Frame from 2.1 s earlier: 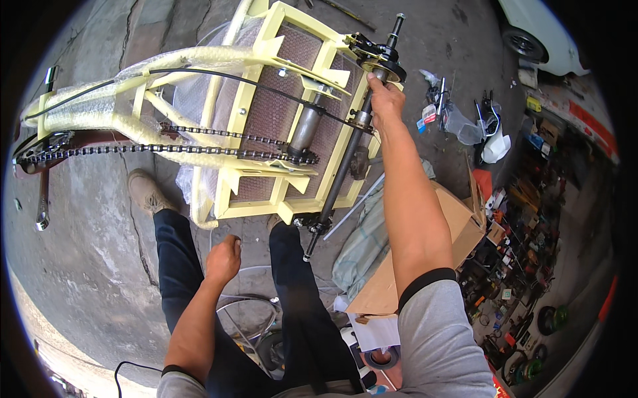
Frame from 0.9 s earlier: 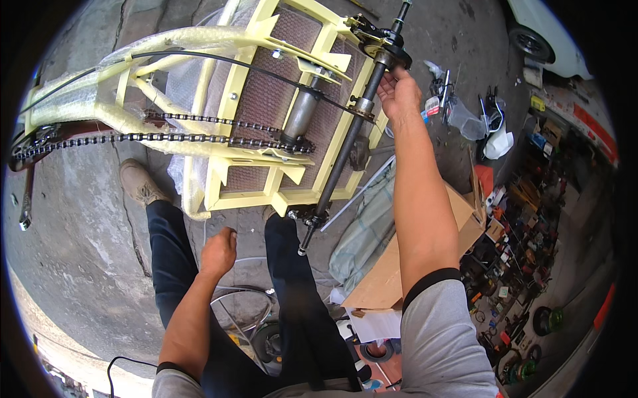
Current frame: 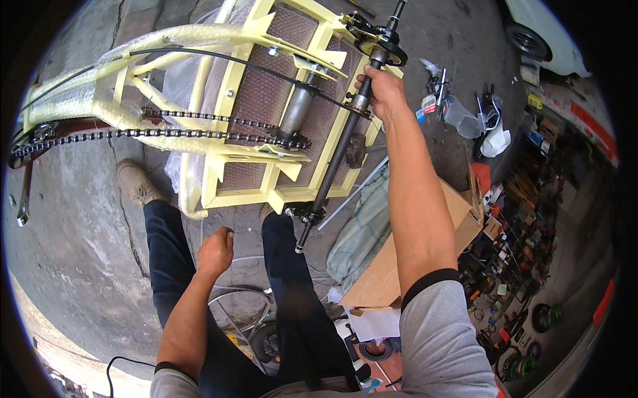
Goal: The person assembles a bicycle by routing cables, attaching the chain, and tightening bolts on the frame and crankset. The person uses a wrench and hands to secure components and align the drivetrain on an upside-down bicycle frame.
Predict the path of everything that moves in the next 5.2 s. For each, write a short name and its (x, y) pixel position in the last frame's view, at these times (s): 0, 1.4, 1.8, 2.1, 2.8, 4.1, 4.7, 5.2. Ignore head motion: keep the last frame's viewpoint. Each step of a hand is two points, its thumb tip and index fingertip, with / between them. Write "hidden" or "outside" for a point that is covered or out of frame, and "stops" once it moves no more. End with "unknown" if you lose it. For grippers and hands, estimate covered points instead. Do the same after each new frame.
right hand: (362, 66)/(363, 72) (368, 76)/(365, 83) (367, 62)/(379, 71) (375, 56)/(375, 64) (384, 63)/(369, 63) (380, 59)/(388, 64) (380, 55)/(390, 62) (380, 57)/(389, 58)

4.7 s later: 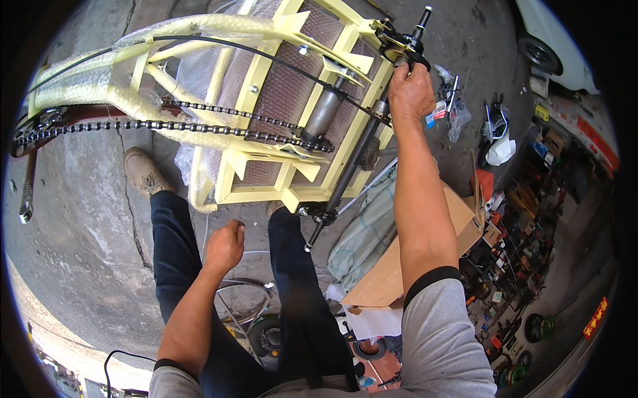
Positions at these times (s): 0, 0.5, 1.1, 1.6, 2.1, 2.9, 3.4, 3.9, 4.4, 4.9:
right hand: (403, 63)/(412, 70) (403, 64)/(411, 66) (401, 62)/(412, 68) (412, 130)/(414, 130) (389, 109)/(383, 106) (386, 107)/(390, 108) (387, 105)/(391, 108) (384, 106)/(390, 108) (382, 106)/(390, 107) (384, 99)/(392, 111)

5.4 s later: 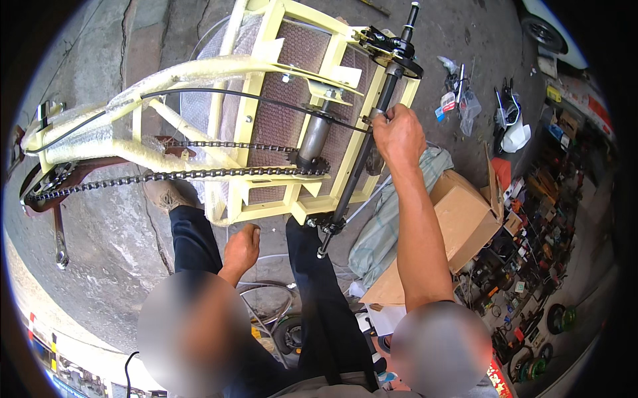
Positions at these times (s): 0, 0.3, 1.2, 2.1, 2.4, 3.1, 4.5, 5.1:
small silver bolt with nut: hidden hidden hidden hidden hidden hidden (334, 214) (338, 232)
right hand: (384, 115)/(391, 117) (380, 113)/(395, 121) (382, 111)/(394, 116) (383, 111)/(392, 116) (383, 109)/(394, 115) (378, 110)/(382, 113) (406, 97)/(391, 96) (343, 238)/(340, 225)

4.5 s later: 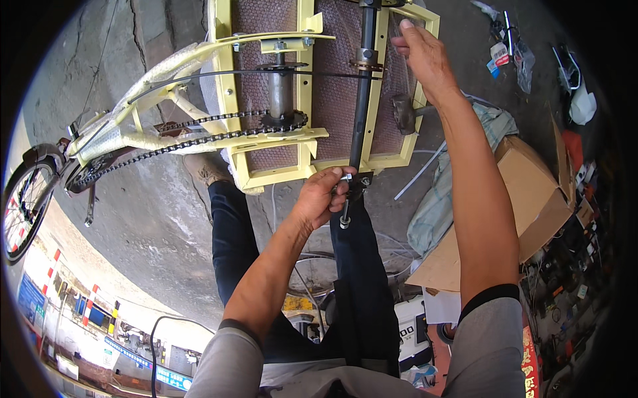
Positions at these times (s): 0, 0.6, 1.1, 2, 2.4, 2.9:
small silver bolt with nut: (346, 178) (341, 198) (392, 240) (382, 234) (308, 218) (301, 194)
left hand: (339, 169)/(353, 173) (335, 185)/(346, 196) (390, 234)/(387, 237) (371, 239)/(366, 234) (298, 220)/(307, 225) (289, 192)/(298, 199)
right hand: (397, 29)/(392, 36) (347, 204)/(344, 189) (392, 243)/(391, 236) (383, 239)/(378, 226) (302, 223)/(304, 216) (299, 199)/(302, 192)

